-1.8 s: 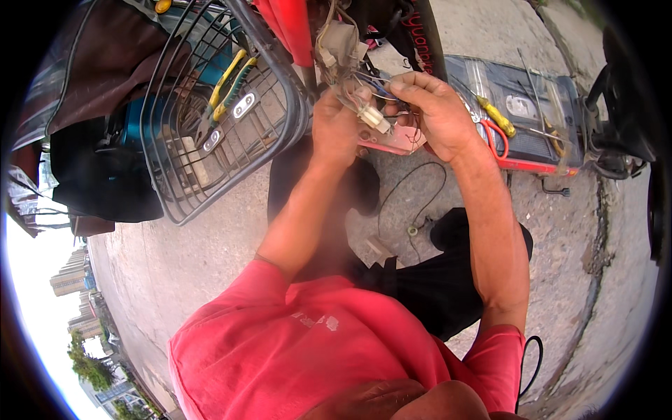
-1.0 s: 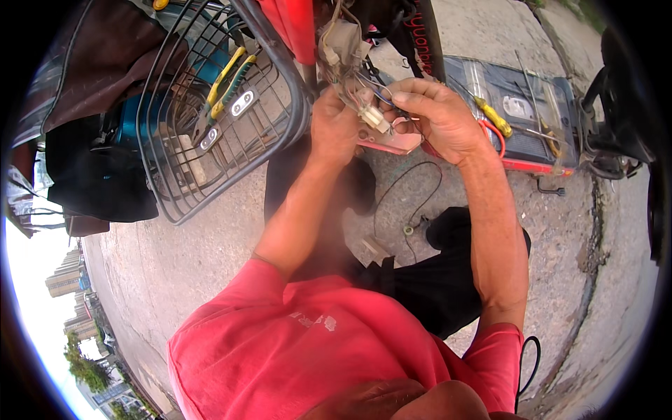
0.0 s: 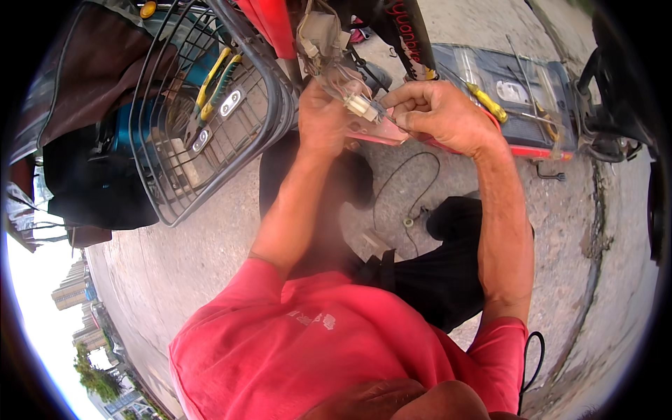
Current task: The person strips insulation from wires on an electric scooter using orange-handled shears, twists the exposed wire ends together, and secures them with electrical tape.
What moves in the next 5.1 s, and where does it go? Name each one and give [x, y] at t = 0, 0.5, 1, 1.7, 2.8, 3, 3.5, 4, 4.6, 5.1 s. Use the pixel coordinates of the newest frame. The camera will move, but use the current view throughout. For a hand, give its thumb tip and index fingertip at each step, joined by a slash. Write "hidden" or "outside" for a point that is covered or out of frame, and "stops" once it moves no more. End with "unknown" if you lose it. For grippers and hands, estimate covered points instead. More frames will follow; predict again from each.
orange-handled shears: [491, 122] [491, 122] [491, 122] [491, 122] [345, 271] [341, 264] [345, 287] [314, 303] [351, 203] [356, 216]
wire bundle with white connector: [354, 99] [352, 96] [349, 95] [346, 94] [350, 88] [352, 88] [352, 87] [351, 88] [347, 85] [336, 90]
left hand: [357, 81]/[353, 77] [356, 82]/[353, 77] [367, 103]/[372, 104] [463, 140]/[464, 145] [309, 269]/[346, 254] [301, 231]/[343, 233] [304, 244]/[350, 242] [301, 274]/[329, 234] [318, 182]/[340, 141] [376, 197]/[373, 165]
right hand: [405, 122]/[387, 107] [379, 95]/[373, 94] [374, 87]/[373, 86] [372, 91]/[367, 83] [375, 79]/[374, 74] [376, 79]/[375, 75] [375, 78]/[375, 75] [374, 81]/[375, 77] [368, 89]/[368, 84] [357, 90]/[359, 87]

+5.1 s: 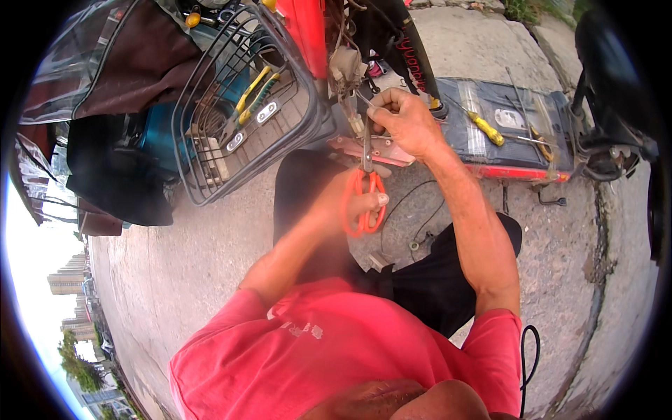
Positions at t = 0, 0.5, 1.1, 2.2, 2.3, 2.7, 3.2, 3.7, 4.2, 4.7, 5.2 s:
orange-handled shears: [365, 183] [348, 169] [349, 154] [346, 156] [345, 157] [344, 158] [347, 163] [344, 163] [346, 161] [348, 154] [350, 150]
left hand: [383, 200]/[382, 176] [364, 184]/[369, 176] [364, 167]/[359, 172] [363, 166]/[362, 164] [363, 168]/[362, 166] [362, 170]/[359, 167] [362, 176]/[366, 164] [359, 175]/[364, 161] [360, 174]/[366, 167] [363, 168]/[372, 164] [365, 164]/[372, 157]
right hand: [372, 111]/[374, 110] [382, 111]/[383, 105] [383, 110]/[384, 105] [394, 101]/[390, 100] [392, 103]/[389, 104] [386, 110]/[387, 110] [381, 109]/[384, 113] [377, 95]/[375, 95] [379, 81]/[376, 84] [384, 87]/[382, 88] [382, 93]/[383, 92]

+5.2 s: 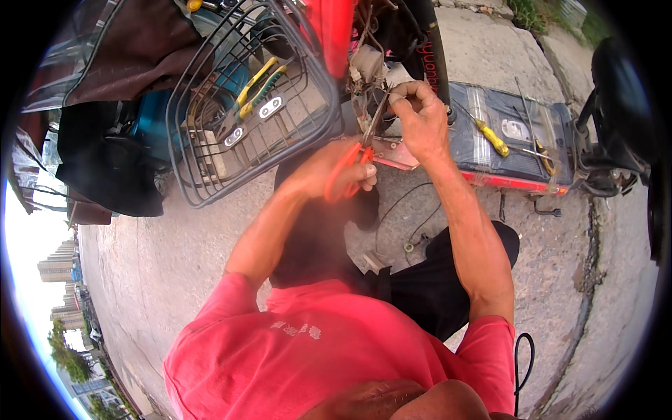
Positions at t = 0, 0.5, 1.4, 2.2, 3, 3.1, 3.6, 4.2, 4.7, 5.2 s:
orange-handled shears: [358, 153] [359, 150] [352, 147] [382, 177] [417, 172] [431, 176] [501, 141] stops
yellow-and-green-handled pliers: [251, 92] [251, 92] [251, 92] [251, 92] [251, 92] [251, 92] [251, 92] [251, 92] [251, 91] [205, 75]
left hand: [373, 170]/[380, 162] [375, 163]/[380, 162] [365, 162]/[373, 163] [394, 200]/[404, 181] [430, 196]/[421, 164] [436, 201]/[429, 167] [422, 190]/[421, 168] [281, 272]/[290, 226] [244, 115]/[238, 90] [197, 126]/[195, 90]
right hand: [396, 97]/[396, 95] [397, 95]/[396, 94] [400, 87]/[386, 89] [386, 89]/[376, 93] [428, 152]/[427, 155] [433, 160]/[436, 162] [514, 119]/[510, 123] [504, 115]/[514, 112] [430, 121]/[429, 112] [439, 122]/[429, 112]

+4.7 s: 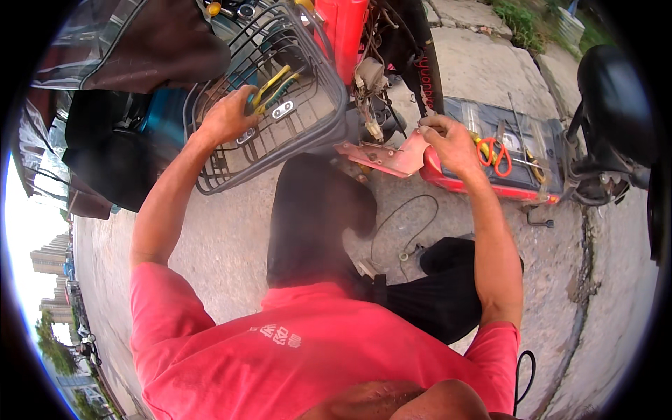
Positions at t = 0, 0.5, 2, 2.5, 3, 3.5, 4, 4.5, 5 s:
yellow-and-green-handled pliers: [265, 94] [232, 71] [383, 172] [362, 171] [360, 159] [372, 155] [376, 132] [386, 122] [378, 120]
wire bundle with white connector: [371, 118] [371, 118] [371, 118] [371, 118] [370, 105] [379, 102] [366, 102] [365, 98] [358, 101]
left hand: [256, 116]/[253, 93] [219, 115]/[219, 84] [390, 201]/[391, 196] [364, 186]/[371, 188] [364, 172]/[370, 175] [372, 167]/[377, 181] [374, 139]/[383, 155] [374, 123]/[390, 145] [367, 120]/[383, 144]
right hand: [426, 130]/[426, 123] [434, 127]/[425, 119] [370, 223]/[369, 225] [401, 116]/[397, 111] [374, 99]/[375, 94] [394, 83]/[395, 81] [376, 92]/[380, 85] [372, 94]/[381, 83] [371, 99]/[382, 84]

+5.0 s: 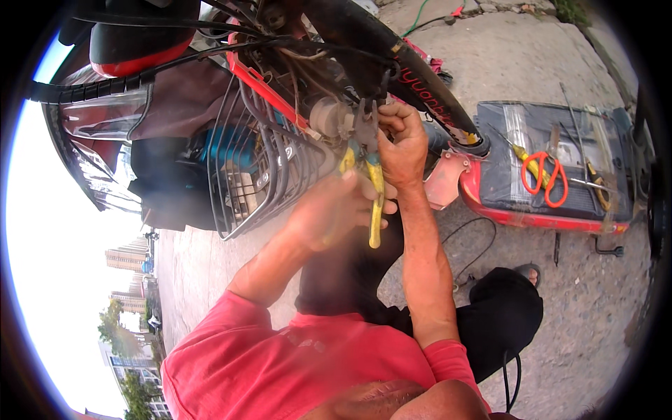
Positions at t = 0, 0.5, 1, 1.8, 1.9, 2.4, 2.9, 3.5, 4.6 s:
yellow-and-green-handled pliers: [362, 164] [358, 161] [358, 161] [363, 159] [379, 177] [389, 208] [378, 269] [454, 225] [467, 202]
wire bundle with white connector: [344, 141] [340, 143] [337, 142] [345, 147] [353, 152] [359, 157] [365, 156] stops
left hand: [345, 168]/[371, 191] [346, 164]/[354, 191] [352, 170]/[353, 192] [374, 189]/[372, 189] [385, 200]/[379, 189] [384, 232]/[399, 229] [391, 282]/[397, 278] [478, 211]/[477, 217] [450, 246]/[448, 259]
right hand: [374, 129]/[382, 108] [372, 130]/[380, 112] [367, 129]/[367, 115] [368, 124]/[370, 118] [365, 126]/[368, 120] [368, 125]/[371, 120] [450, 125]/[454, 118] [551, 168]/[547, 161] [535, 205]/[536, 193]

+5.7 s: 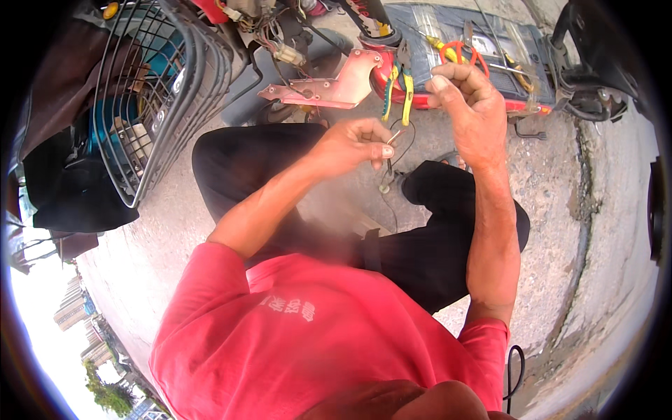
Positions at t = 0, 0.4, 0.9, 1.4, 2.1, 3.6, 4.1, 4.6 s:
yellow-and-green-handled pliers: [399, 84] [399, 84] [399, 84] [399, 84] [399, 84] [404, 71] [397, 96] [366, 122]
short pale wire piece: [394, 138] [368, 111] [365, 104] [374, 120] [384, 119] [399, 106] [446, 131] [430, 125]
left hand: [390, 153]/[390, 152] [360, 109]/[363, 106] [361, 106]/[359, 107] [364, 112]/[371, 111] [372, 129]/[372, 124] [407, 96]/[389, 80] [390, 107]/[381, 98] [357, 154]/[376, 120]
right hand: [436, 80]/[432, 74] [375, 131]/[375, 122] [377, 123]/[375, 121] [383, 126]/[384, 130] [395, 109]/[391, 114] [416, 105]/[413, 107] [450, 98]/[449, 99] [429, 94]/[428, 99]

